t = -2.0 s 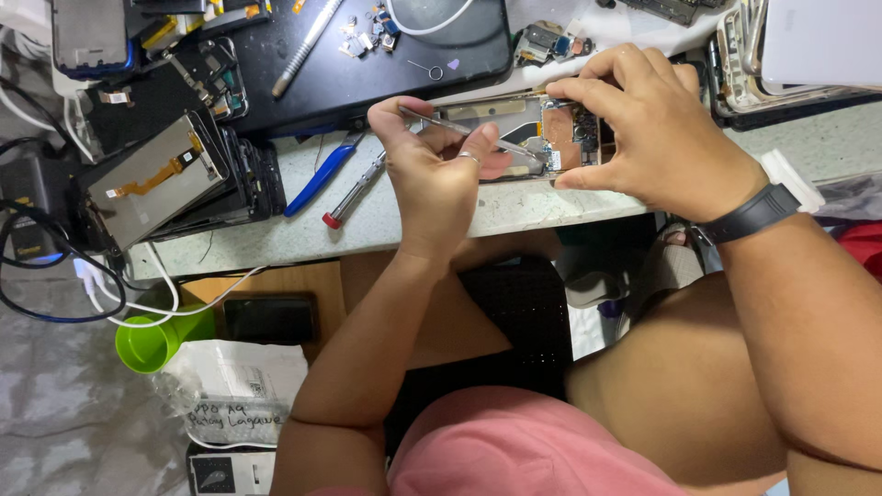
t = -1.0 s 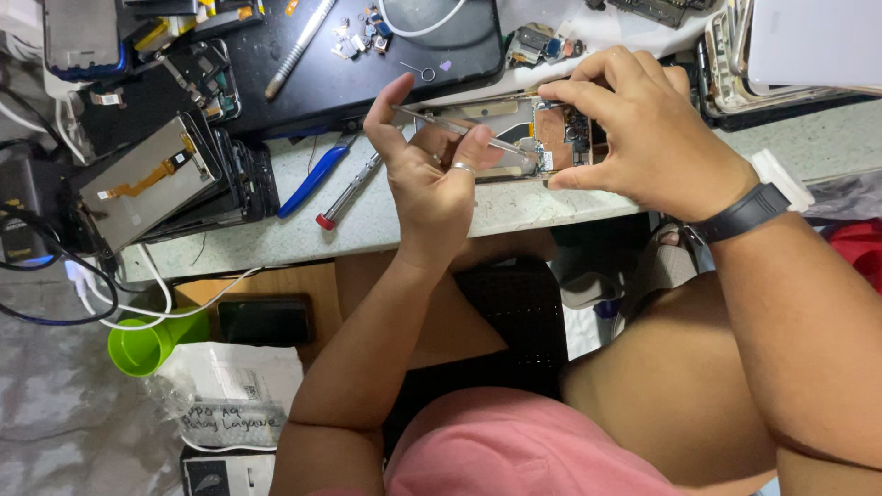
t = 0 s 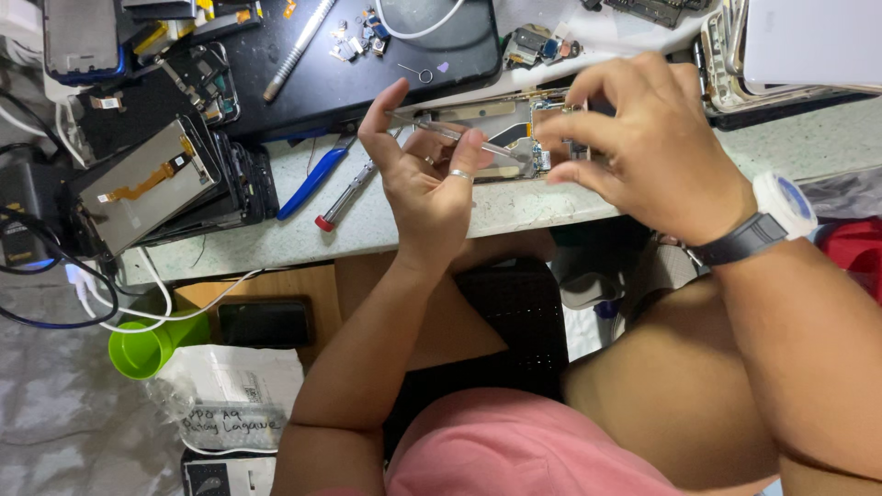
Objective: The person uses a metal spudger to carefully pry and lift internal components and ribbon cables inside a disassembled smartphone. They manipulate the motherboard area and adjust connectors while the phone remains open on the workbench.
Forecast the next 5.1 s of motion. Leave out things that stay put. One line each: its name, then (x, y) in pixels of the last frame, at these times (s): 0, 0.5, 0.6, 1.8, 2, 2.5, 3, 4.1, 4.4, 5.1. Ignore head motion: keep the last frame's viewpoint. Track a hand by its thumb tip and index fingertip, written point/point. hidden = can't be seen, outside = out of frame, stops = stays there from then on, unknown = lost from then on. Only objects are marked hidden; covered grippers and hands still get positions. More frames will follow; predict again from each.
metal spudger: (462, 138) (463, 137) (464, 137) (456, 138) (457, 137) (457, 179) (470, 202) (489, 206) stops
left hand: (479, 132)/(407, 82) (475, 133)/(402, 85) (476, 132)/(404, 87) (455, 136)/(392, 104) (457, 135)/(403, 104) (477, 182)/(436, 172) (470, 222)/(464, 204) (465, 242)/(485, 200) stops
right hand: (554, 185)/(545, 140) (541, 174)/(549, 171) (540, 175)/(553, 172) (616, 174)/(625, 168) (607, 172)/(614, 155) (574, 183)/(588, 157) (568, 183)/(594, 157) (563, 188)/(563, 130) (564, 190)/(561, 123) (563, 190)/(559, 123)

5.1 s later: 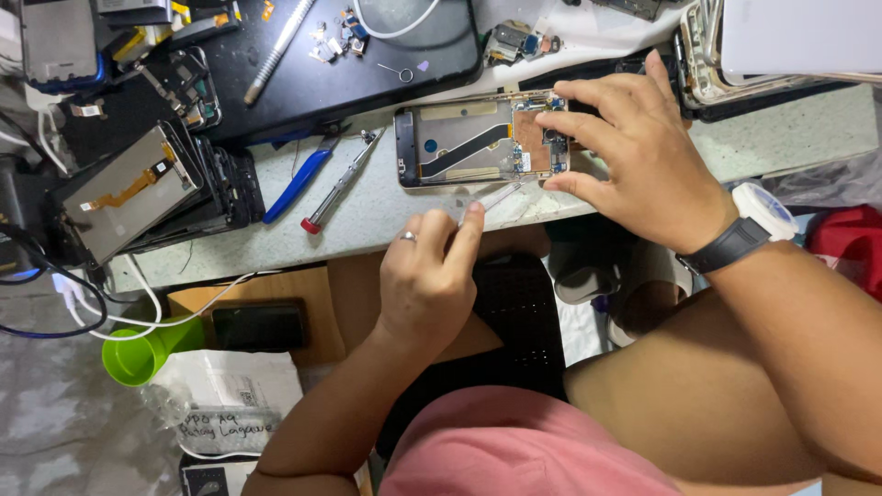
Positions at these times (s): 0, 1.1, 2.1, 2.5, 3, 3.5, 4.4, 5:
metal spudger: (480, 209) (479, 214) (487, 221) (488, 225) (493, 226) (494, 222) (502, 227) (499, 228)
open gold-framed smartphone: (482, 139) (481, 139) (479, 142) (482, 139) (487, 137) (493, 125) stops
left hand: (457, 240)/(475, 205) (461, 240)/(473, 212) (469, 251)/(485, 227) (470, 258)/(485, 228) (471, 260)/(488, 229) (480, 255)/(493, 229) (488, 255)/(497, 230) (486, 250)/(497, 231)
right hand: (551, 188)/(545, 121) (548, 191)/(548, 112) (542, 199)/(559, 97) (545, 200)/(567, 94) (553, 200)/(581, 97) (557, 201)/(589, 88) (565, 204)/(585, 87) (565, 206)/(583, 89)

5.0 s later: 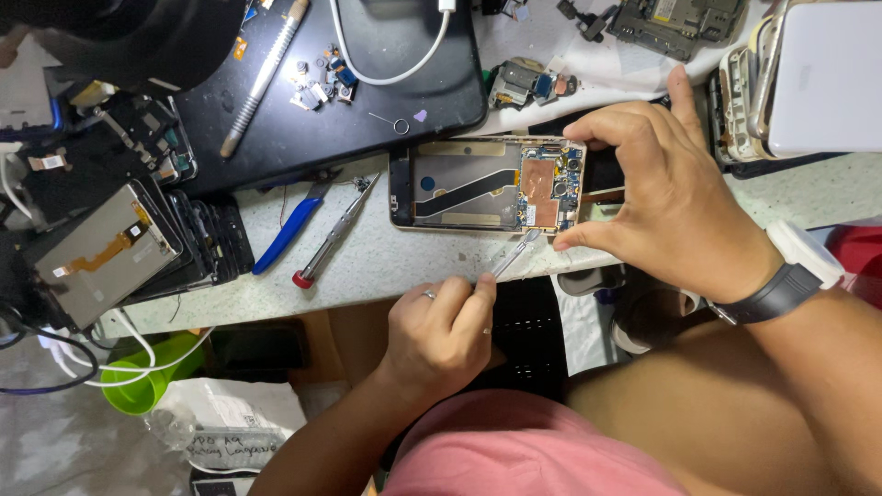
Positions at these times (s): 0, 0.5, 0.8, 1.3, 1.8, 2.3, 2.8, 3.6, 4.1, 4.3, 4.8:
metal spudger: (493, 274) (497, 274) (496, 275) (494, 276) (490, 270) (502, 273) (516, 268) stops
left hand: (479, 297)/(490, 280) (477, 311)/(492, 280) (489, 293)/(492, 284) (490, 291)/(492, 286) (478, 288)/(483, 282) (490, 292)/(494, 279) (498, 294)/(511, 274) (509, 302)/(516, 272) stops

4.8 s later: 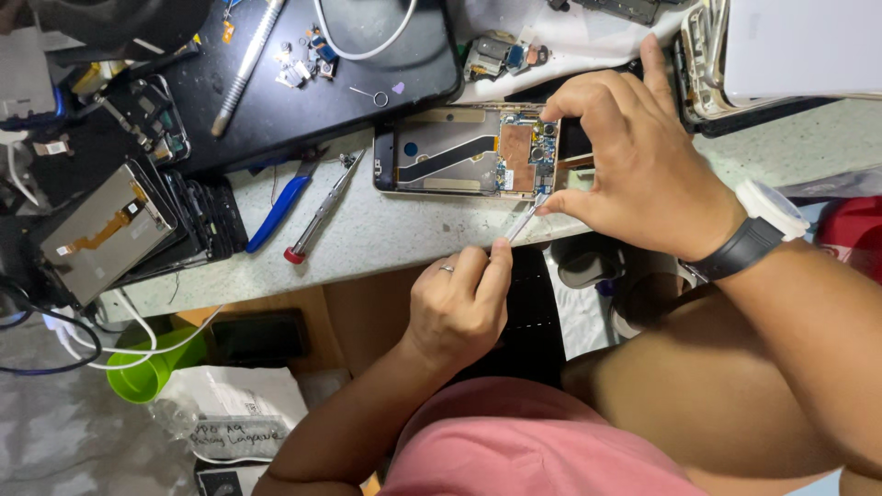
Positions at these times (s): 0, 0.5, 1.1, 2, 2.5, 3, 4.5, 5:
metal spudger: (507, 240) (507, 239) (505, 241) (487, 242) (497, 229) (488, 227) (483, 239) (514, 256)
left hand: (494, 268)/(503, 238) (495, 263)/(502, 247) (494, 256)/(501, 248) (471, 268)/(481, 245) (483, 267)/(493, 232) (488, 239)/(479, 241) (520, 227)/(486, 222) (538, 226)/(515, 233)
right hand: (544, 211)/(561, 109) (547, 207)/(561, 111) (543, 210)/(560, 117) (542, 212)/(551, 146) (541, 210)/(552, 171) stops

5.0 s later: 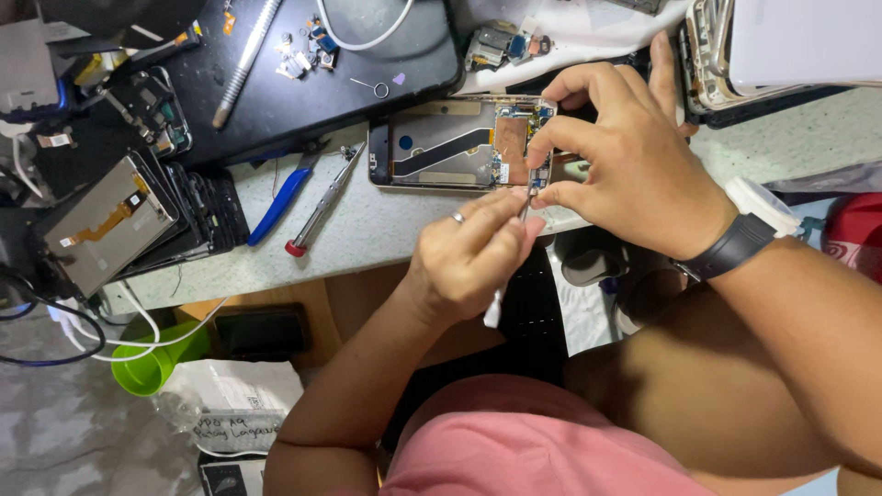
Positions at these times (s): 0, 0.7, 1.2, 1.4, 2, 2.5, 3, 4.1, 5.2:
metal spudger: (513, 249) (506, 253) (510, 248) (505, 248) (503, 253) (503, 252) (503, 250) (413, 196) (289, 178)
left hand: (538, 219)/(514, 226) (530, 228)/(505, 236) (529, 228)/(503, 243) (519, 225)/(505, 233) (519, 220)/(495, 247) (523, 221)/(505, 234) (525, 221)/(506, 231) (466, 184)/(463, 189) (292, 118)/(289, 90)
right hand: (545, 199)/(547, 164) (541, 200)/(543, 163) (542, 202)/(551, 166) (539, 187)/(547, 163) (547, 173)/(544, 168) (553, 164)/(541, 166) (551, 161)/(539, 156) (508, 194)/(504, 129) (581, 98)/(582, 73)

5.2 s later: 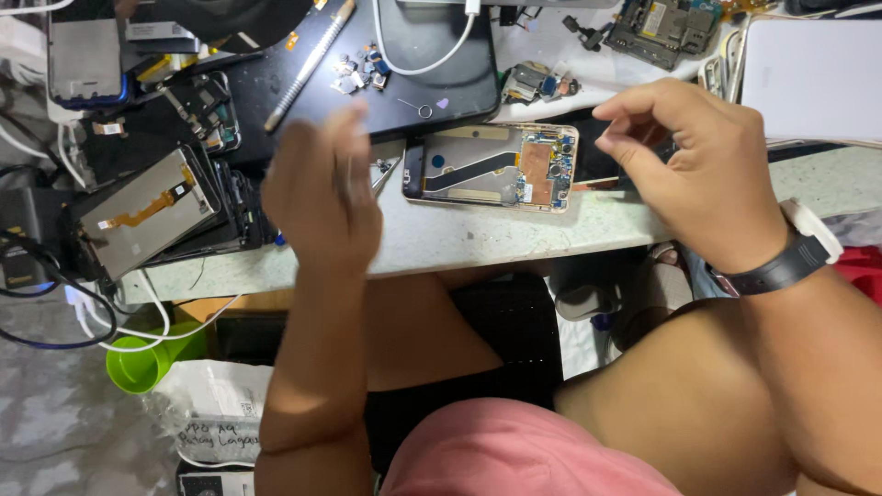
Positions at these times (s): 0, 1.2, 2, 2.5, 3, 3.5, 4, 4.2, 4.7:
metal spudger: (345, 186) (516, 229) (540, 237) (537, 234) (535, 231) (525, 225) (524, 226) (525, 224) (519, 217)
left hand: (357, 134)/(354, 110) (532, 216)/(549, 194) (561, 214)/(550, 214) (556, 214)/(548, 213) (549, 209)/(548, 204) (536, 213)/(543, 197) (531, 224)/(550, 201) (535, 220)/(551, 195) (549, 198)/(548, 184)
right hand: (606, 140)/(610, 119) (574, 169)/(567, 142) (578, 154)/(574, 142) (578, 151)/(571, 141) (574, 159)/(572, 144) (585, 164)/(567, 152) (597, 152)/(568, 141) (594, 149)/(565, 139) (584, 151)/(565, 137)

